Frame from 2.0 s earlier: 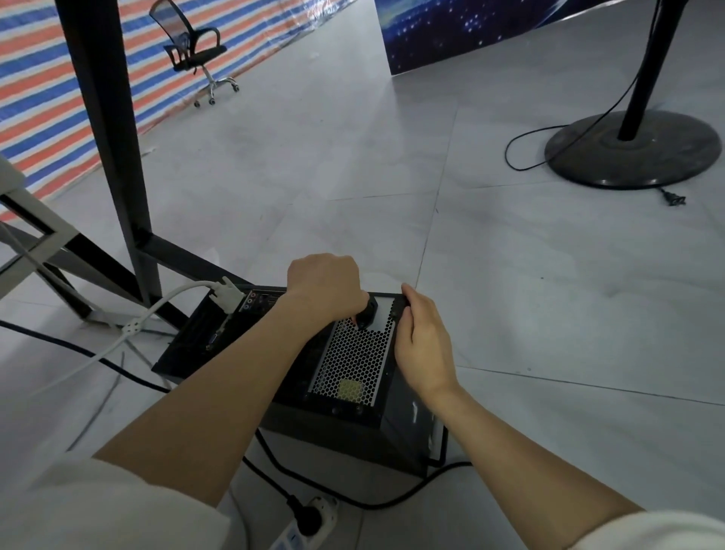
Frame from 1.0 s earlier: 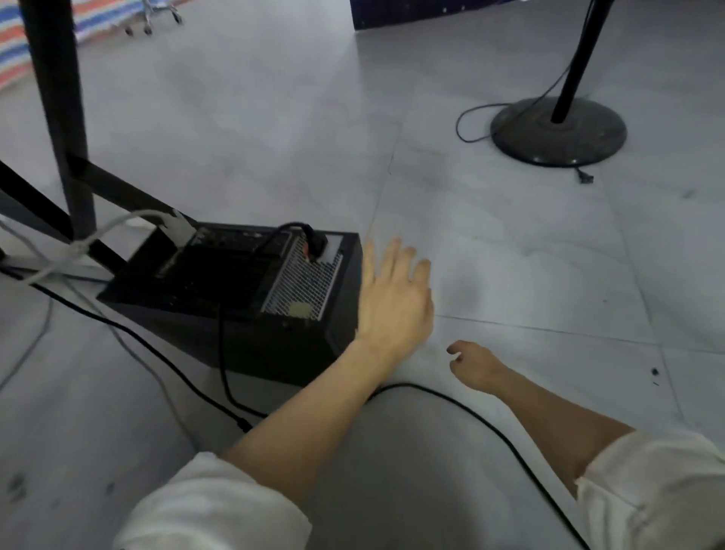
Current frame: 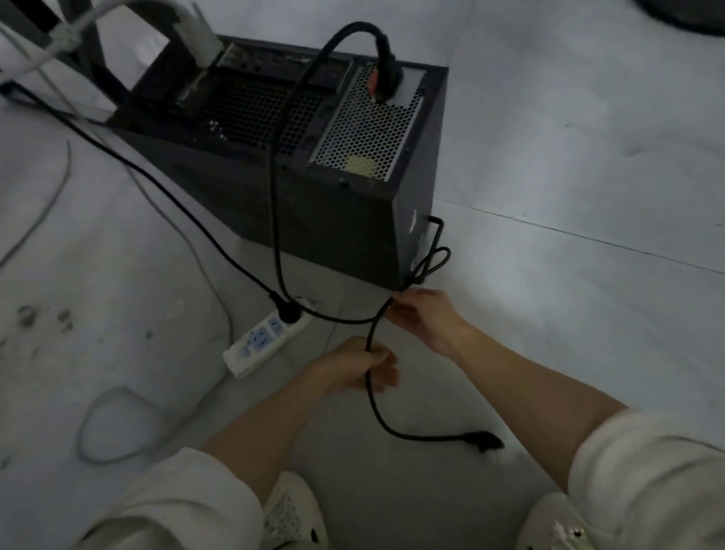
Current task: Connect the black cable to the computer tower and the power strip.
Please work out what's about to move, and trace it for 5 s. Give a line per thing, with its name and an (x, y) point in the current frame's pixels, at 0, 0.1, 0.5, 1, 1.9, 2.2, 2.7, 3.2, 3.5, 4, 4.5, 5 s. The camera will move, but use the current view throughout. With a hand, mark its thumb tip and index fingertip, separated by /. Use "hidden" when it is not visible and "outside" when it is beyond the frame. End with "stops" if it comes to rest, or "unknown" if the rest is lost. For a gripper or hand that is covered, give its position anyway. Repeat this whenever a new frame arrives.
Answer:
black power cable: (379, 315) (370, 315) (332, 401) (302, 398) (169, 251) (210, 298) (209, 317) (221, 304) (227, 305) (238, 301) (242, 294) (243, 288)
left hand: (388, 356)/(395, 366) (369, 360)/(371, 375) (201, 339)/(199, 349) (174, 323)/(193, 328) (47, 271)/(53, 262) (77, 249)/(74, 246) (129, 283)/(139, 289) (226, 307)/(232, 305) (237, 317)/(236, 322) (242, 314)/(241, 319) (235, 308)/(233, 314) (247, 299)/(236, 309)
right hand: (392, 295)/(389, 297) (383, 303)/(381, 310) (318, 352)/(310, 366) (326, 297)/(363, 286) (238, 269)/(241, 261) (197, 328)/(197, 301) (229, 291)/(232, 307) (219, 331)/(233, 329) (223, 335)/(250, 311) (284, 319)/(276, 286) (284, 329)/(273, 283) (282, 329)/(273, 283)

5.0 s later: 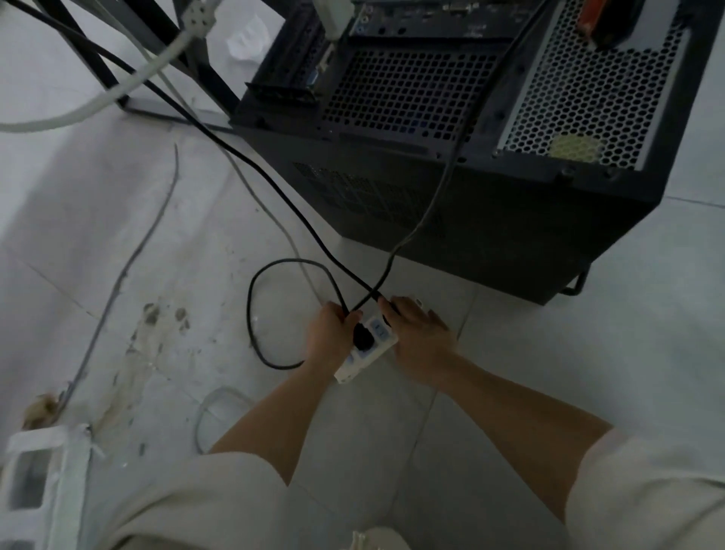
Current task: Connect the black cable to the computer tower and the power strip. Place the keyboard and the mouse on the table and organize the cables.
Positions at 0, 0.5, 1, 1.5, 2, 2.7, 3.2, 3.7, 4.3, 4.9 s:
black power cable: (362, 302) (357, 307) (356, 306) (345, 318) (345, 318) hidden hidden hidden hidden hidden
left hand: (357, 308)/(345, 319) (355, 332)/(346, 340) (360, 334)/(340, 348) (367, 372)/(332, 367) (705, 480)/(585, 406) unknown
right hand: (395, 343)/(383, 290) (396, 343)/(383, 290) (396, 348)/(386, 294) (468, 410)/(452, 367) outside unknown

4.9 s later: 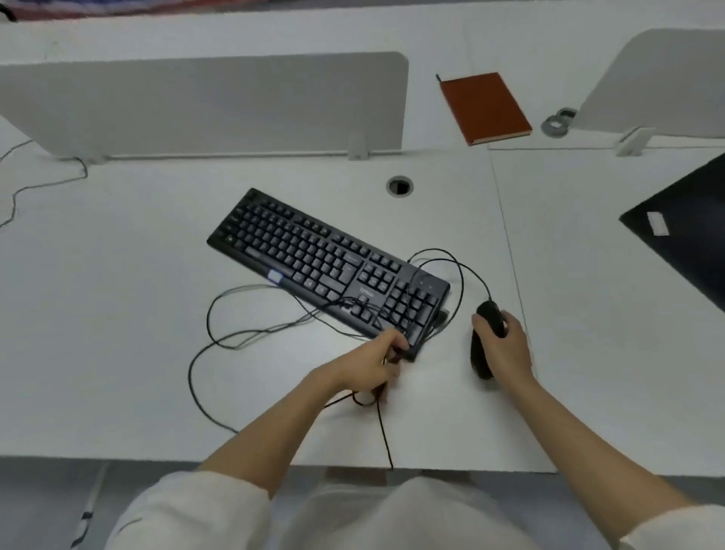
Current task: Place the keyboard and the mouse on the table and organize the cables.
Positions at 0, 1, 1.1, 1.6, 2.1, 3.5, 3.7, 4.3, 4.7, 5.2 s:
black keyboard: (328, 272) (330, 270) (329, 271) (356, 292) (563, 417) outside outside outside outside outside
black mouse: (487, 337) (380, 269) (390, 276) (459, 309) (705, 501) outside outside outside outside outside
thin black keyboard and mouse cables: (289, 329) (199, 204) (197, 202) (226, 208) (416, 248) outside outside outside outside outside
left hand: (395, 365)/(406, 347) (249, 225)/(244, 203) (255, 226)/(247, 201) (286, 229)/(276, 202) (494, 291)/(478, 249) outside outside outside outside outside
right hand: (475, 316)/(490, 312) (365, 269)/(399, 250) (372, 278)/(404, 256) (434, 301)/(466, 312) (692, 485)/(703, 497) outside outside outside outside outside

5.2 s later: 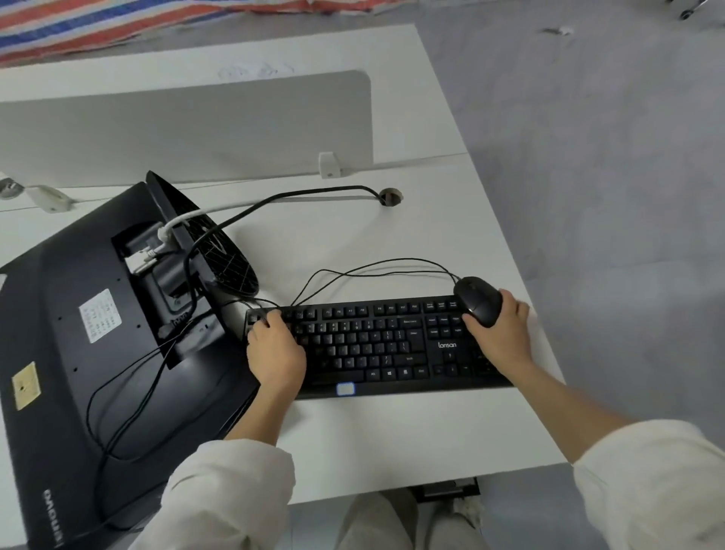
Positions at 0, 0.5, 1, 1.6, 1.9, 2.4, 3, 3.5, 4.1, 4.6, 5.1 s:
black mouse: (478, 301) (538, 332) (509, 322) (515, 328) stops
thin black keyboard and mouse cables: (181, 335) (207, 334) (216, 359) (317, 401) (373, 343) (379, 261) (394, 173) (372, 34) outside outside outside
left hand: (282, 346)/(275, 319) (309, 354)/(293, 327) (322, 347)/(304, 324) (369, 373)/(384, 366) (359, 362)/(363, 351) (334, 310)/(289, 249) (303, 249)/(328, 275) (316, 25)/(352, 75) outside outside/(421, 52) outside
right hand: (462, 314)/(495, 290) (514, 341)/(560, 343) (503, 333)/(533, 326) (402, 337)/(372, 297) (416, 319)/(413, 324) (437, 253)/(419, 267) (474, 209)/(463, 191) (435, 47)/(406, 62) (303, 103)/(259, 110) outside (422, 63)/(362, 132)

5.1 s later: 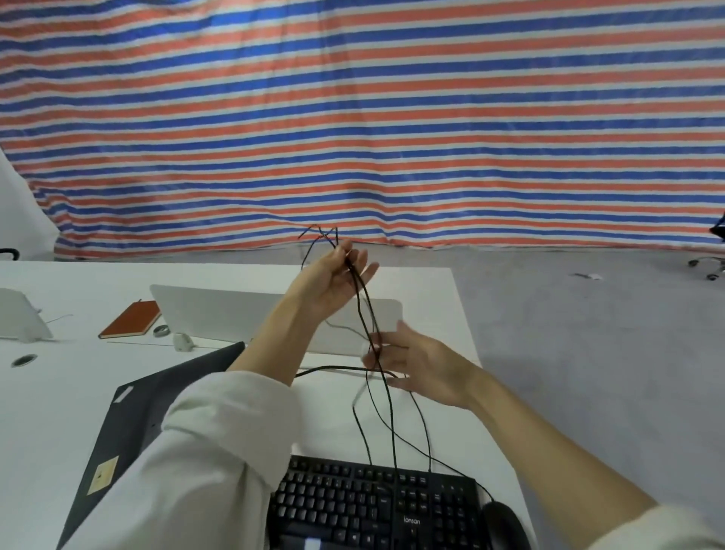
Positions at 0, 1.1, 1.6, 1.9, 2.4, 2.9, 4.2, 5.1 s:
thin black keyboard and mouse cables: (357, 284) (398, 224) (376, 224) (381, 264) (388, 272) (394, 292) (401, 298) (384, 344)
left hand: (346, 248)/(355, 245) (354, 215)/(365, 239) (306, 229)/(324, 244) (312, 276)/(324, 288) (327, 282)/(329, 294) (332, 296)/(335, 309) (341, 297)/(345, 309) (383, 326)/(386, 328)
right hand: (391, 322)/(366, 342) (429, 244)/(419, 249) (445, 295)/(443, 309) (444, 296)/(436, 304) (436, 306)/(429, 316) (450, 310)/(440, 310) (450, 333)/(444, 339) (412, 367)/(403, 369)

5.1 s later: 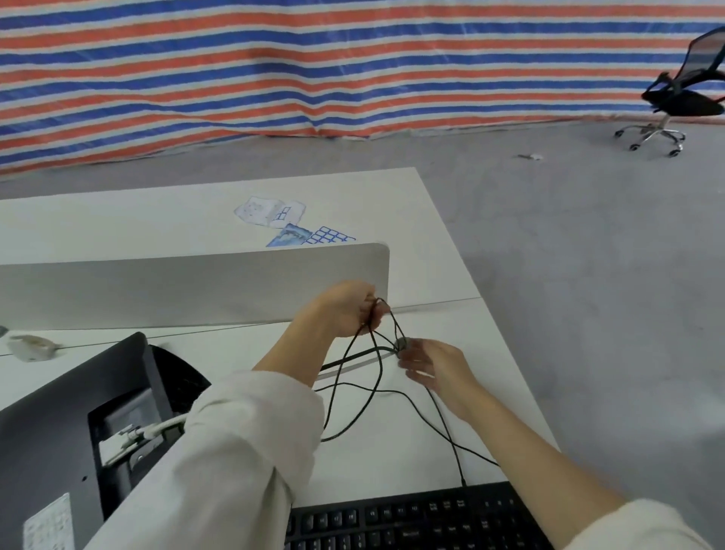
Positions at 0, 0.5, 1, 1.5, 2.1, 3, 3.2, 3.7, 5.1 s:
thin black keyboard and mouse cables: (376, 323) (354, 395) (363, 385) (343, 362) (409, 276) (423, 236) (418, 245) (408, 278) (434, 331)
left hand: (371, 294)/(380, 301) (334, 358)/(340, 378) (377, 414)/(352, 362) (297, 373)/(287, 379) (392, 264)/(399, 259) (349, 286)/(349, 297) (368, 272)/(371, 288) (379, 271)/(370, 262) (420, 334)/(421, 286)
right hand: (420, 346)/(405, 347) (374, 392)/(374, 397) (385, 365)/(382, 368) (410, 340)/(409, 342) (411, 301)/(400, 262) (499, 248)/(481, 248) (463, 284)/(454, 272) (445, 296)/(436, 275) (461, 348)/(443, 346)

